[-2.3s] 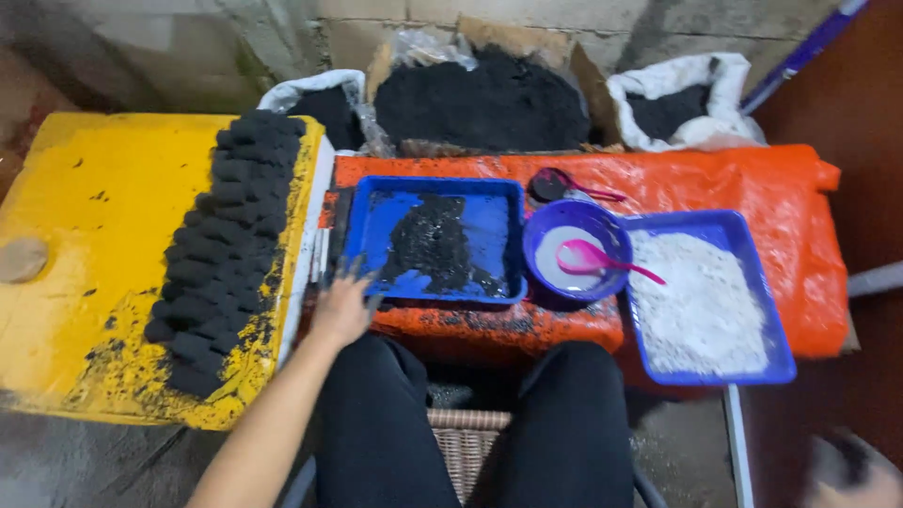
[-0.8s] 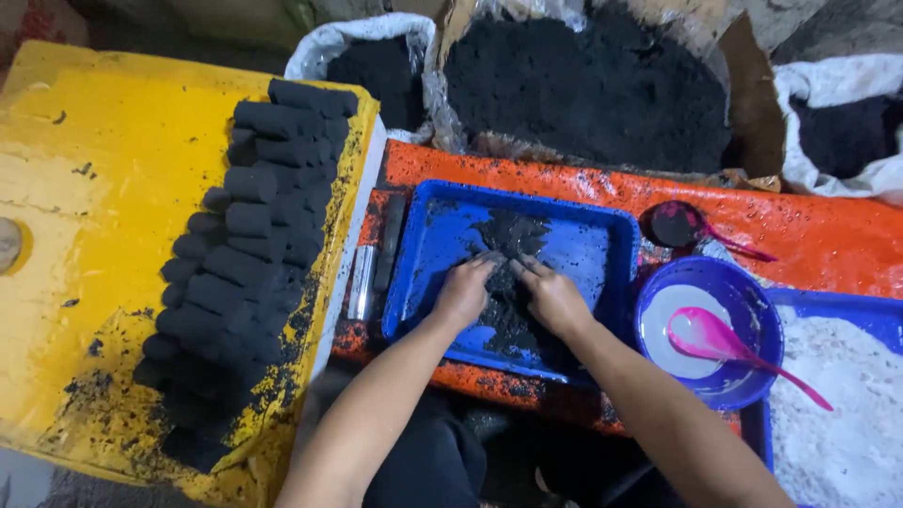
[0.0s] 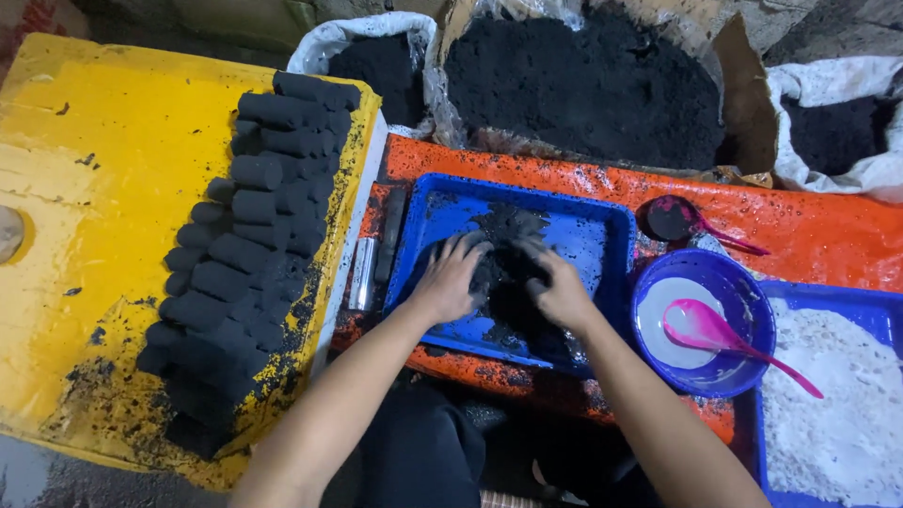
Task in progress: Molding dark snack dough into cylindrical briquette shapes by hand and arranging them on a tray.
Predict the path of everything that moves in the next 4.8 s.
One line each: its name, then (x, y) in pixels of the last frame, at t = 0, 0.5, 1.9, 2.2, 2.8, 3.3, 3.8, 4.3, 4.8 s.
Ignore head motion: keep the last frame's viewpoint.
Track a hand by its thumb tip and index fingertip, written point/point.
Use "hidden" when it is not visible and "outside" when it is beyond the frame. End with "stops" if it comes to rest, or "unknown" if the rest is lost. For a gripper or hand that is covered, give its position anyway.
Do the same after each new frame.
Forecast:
black crumbly dough: (505, 277) (501, 266) (503, 265) (508, 261) (504, 283) (493, 285) (501, 271) (495, 262) (495, 261)
left hand: (486, 290)/(488, 249) (500, 280)/(495, 239) (519, 301)/(479, 230) (506, 251)/(509, 241) (483, 279)/(501, 260) (480, 315)/(488, 249) (477, 272)/(494, 248) (488, 247)/(479, 204) (502, 255)/(479, 200)
right hand: (520, 278)/(515, 261) (502, 247)/(495, 238) (543, 276)/(538, 260) (513, 258)/(508, 242) (524, 292)/(511, 251) (512, 293)/(495, 261) (520, 297)/(505, 261) (509, 229)/(509, 216) (522, 235)/(522, 224)

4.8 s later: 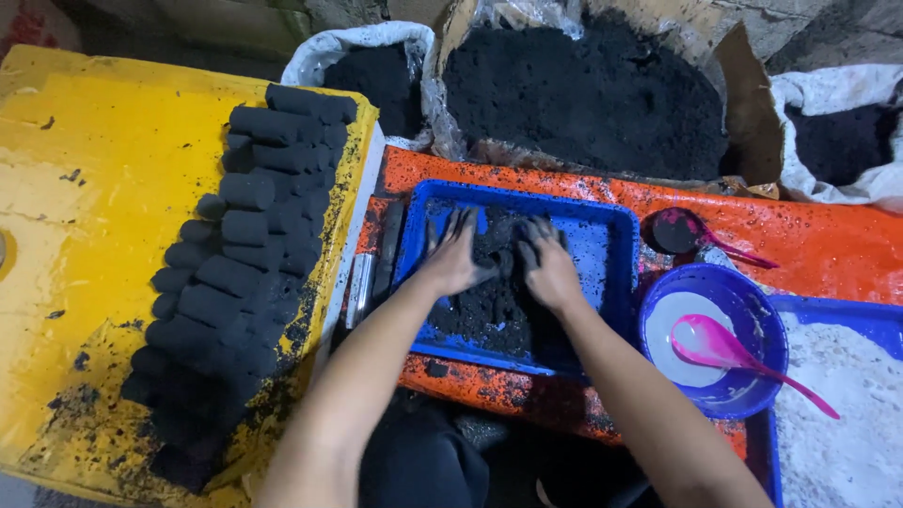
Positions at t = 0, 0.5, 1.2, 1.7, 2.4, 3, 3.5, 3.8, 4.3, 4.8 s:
black crumbly dough: (497, 277) (496, 279) (503, 279) (512, 287) (508, 277) (507, 269) (505, 279) (504, 287) (508, 288) (498, 300)
left hand: (505, 271)/(480, 213) (495, 314)/(467, 242) (493, 331)/(480, 241) (489, 301)/(506, 266) (481, 276)/(490, 249) (494, 226)/(491, 237) (491, 269)/(488, 246) (490, 296)/(485, 251) (503, 317)/(506, 250) (492, 342)/(499, 268)
right hand: (525, 248)/(524, 236) (529, 249)/(523, 239) (525, 289)/(535, 267) (526, 313)/(519, 286) (530, 274)/(526, 249) (524, 236)/(514, 248) (520, 267)/(518, 246) (512, 295)/(504, 264) (505, 276)/(505, 258) (523, 334)/(510, 291)

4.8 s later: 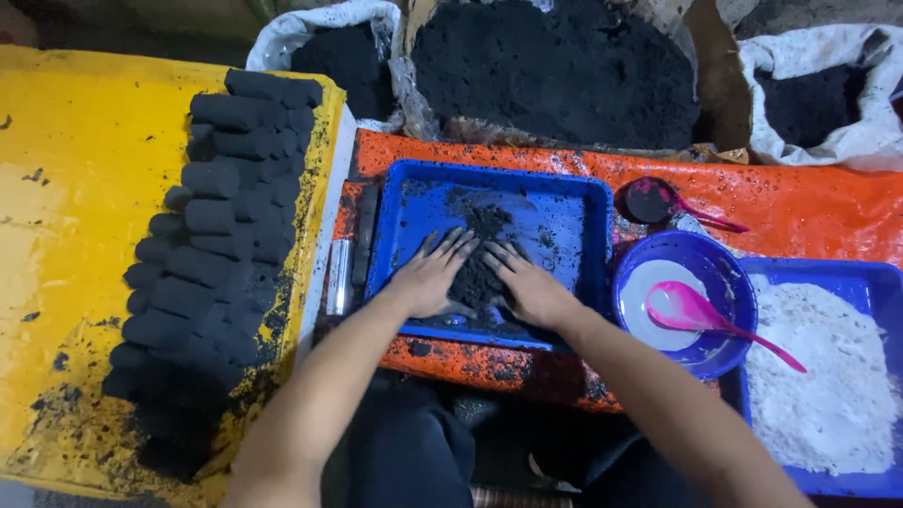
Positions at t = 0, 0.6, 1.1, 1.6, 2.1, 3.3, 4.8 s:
black crumbly dough: (477, 275) (482, 270) (497, 274) (493, 263) (486, 245) stops
left hand: (472, 316)/(477, 243) (425, 324)/(457, 240) (493, 320)/(487, 230) (498, 309)/(487, 227) (461, 249)/(476, 221) (489, 283)/(481, 225) (476, 281)/(467, 214)
right hand: (503, 307)/(489, 266) (575, 318)/(515, 285) (532, 313)/(495, 250) (505, 287)/(489, 232) (514, 267)/(500, 231) (471, 248)/(477, 211) (480, 234)/(483, 206)

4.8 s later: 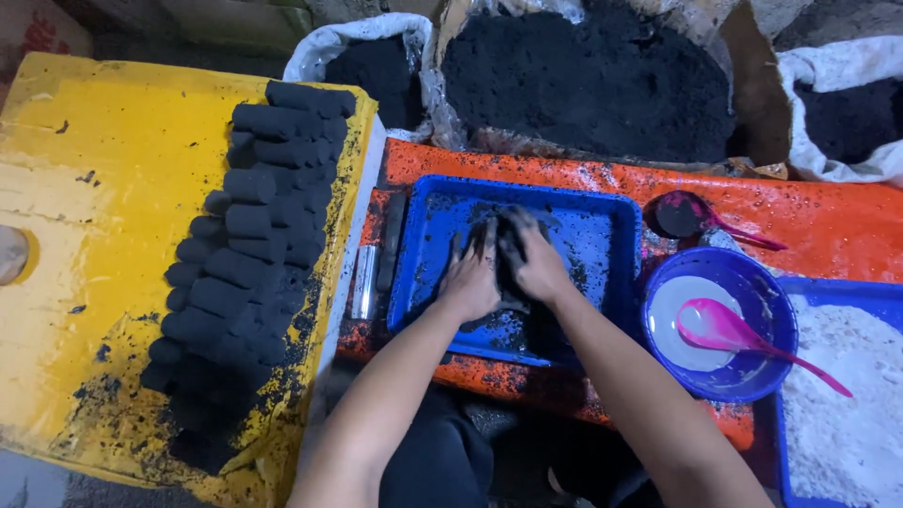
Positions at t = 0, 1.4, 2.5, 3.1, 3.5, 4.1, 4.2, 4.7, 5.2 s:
black crumbly dough: (505, 261) (496, 265) (498, 280) (504, 280) (507, 275) (507, 279) (512, 277) (502, 270) (498, 289)
left hand: (500, 292)/(492, 225) (465, 256)/(472, 244) (487, 269)/(482, 241) (514, 315)/(507, 251) (484, 284)/(501, 254) (475, 266)/(477, 255) (481, 281)/(484, 251) (503, 299)/(493, 229) (491, 340)/(488, 251)
right hand: (504, 245)/(508, 216) (519, 270)/(520, 248) (515, 313)/(501, 267) (510, 282)/(508, 250) (528, 289)/(512, 248) (529, 286)/(524, 240) (534, 278)/(552, 243) (492, 264)/(493, 234) (512, 330)/(502, 274)

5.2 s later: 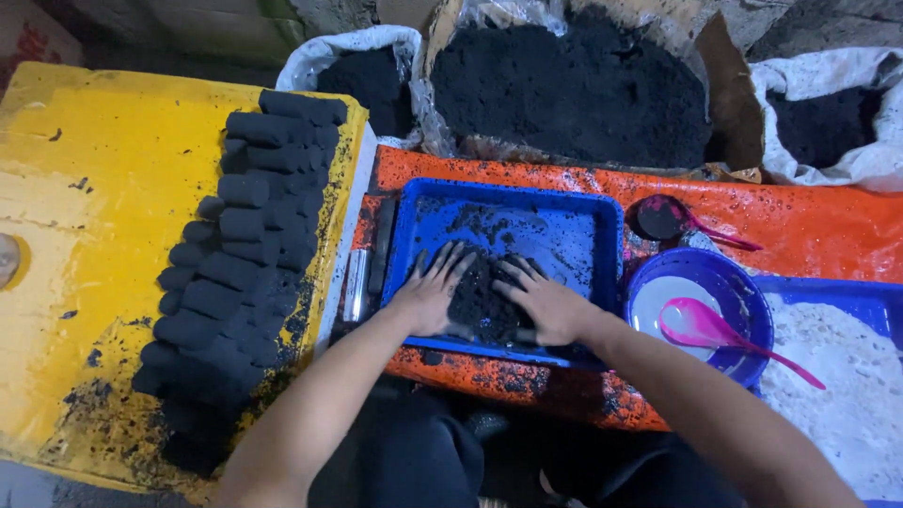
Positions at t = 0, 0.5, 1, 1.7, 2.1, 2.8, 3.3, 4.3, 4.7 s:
black crumbly dough: (484, 295) (491, 274) (492, 267) (485, 289) (486, 273) (485, 294) (476, 285) (487, 273) (483, 264)
left hand: (479, 345)/(475, 258) (473, 279)/(483, 247) (466, 257)/(475, 243) (453, 308)/(466, 270) (513, 314)/(464, 237) (441, 334)/(459, 258) (434, 319)/(438, 253) (461, 271)/(480, 246) (461, 260)/(465, 243)
right hand: (498, 334)/(488, 280) (508, 283)/(494, 242) (511, 271)/(503, 238) (518, 319)/(480, 276) (500, 254)/(514, 225) (533, 336)/(500, 282) (495, 310)/(500, 242) (503, 290)/(500, 248) (500, 260)/(508, 247)

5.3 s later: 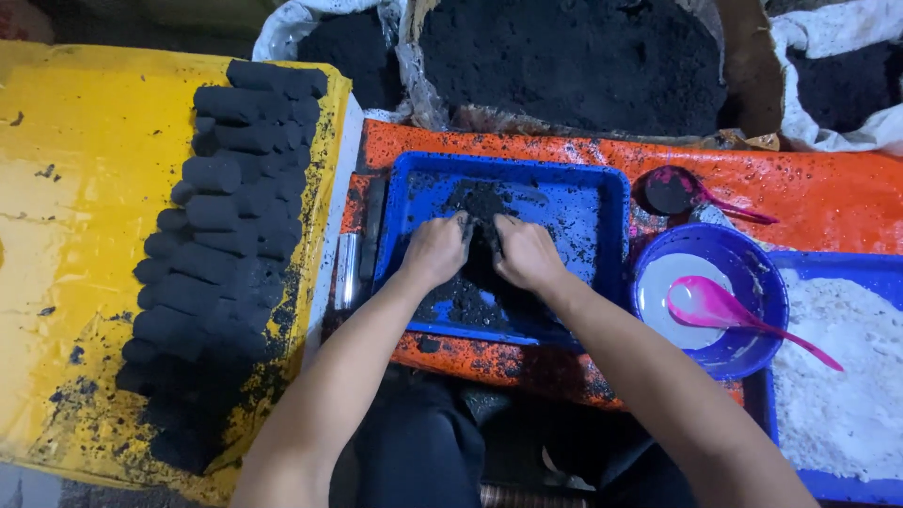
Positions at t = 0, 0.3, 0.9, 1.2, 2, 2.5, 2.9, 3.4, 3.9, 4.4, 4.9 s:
black crumbly dough: (481, 251) (478, 254) (489, 236) (482, 258) (482, 266) (486, 242) (477, 225) (494, 234) (488, 242) (488, 248) (472, 250)
left hand: (462, 240)/(463, 232) (462, 242)/(463, 209) (501, 219)/(484, 203) (494, 278)/(485, 230) (486, 309)/(480, 231) (459, 236)/(477, 216) (499, 261)/(433, 213) (478, 196)/(477, 202) (400, 310)/(441, 243) (471, 281)/(476, 198) (420, 313)/(442, 229)
right hand: (500, 249)/(499, 238) (496, 264)/(477, 224) (493, 216)/(496, 195) (489, 266)/(483, 222) (489, 296)/(481, 234) (512, 249)/(481, 209) (519, 232)/(521, 194) (520, 198)/(516, 187) (558, 311)/(529, 252) (494, 294)/(487, 223) (454, 294)/(438, 251)

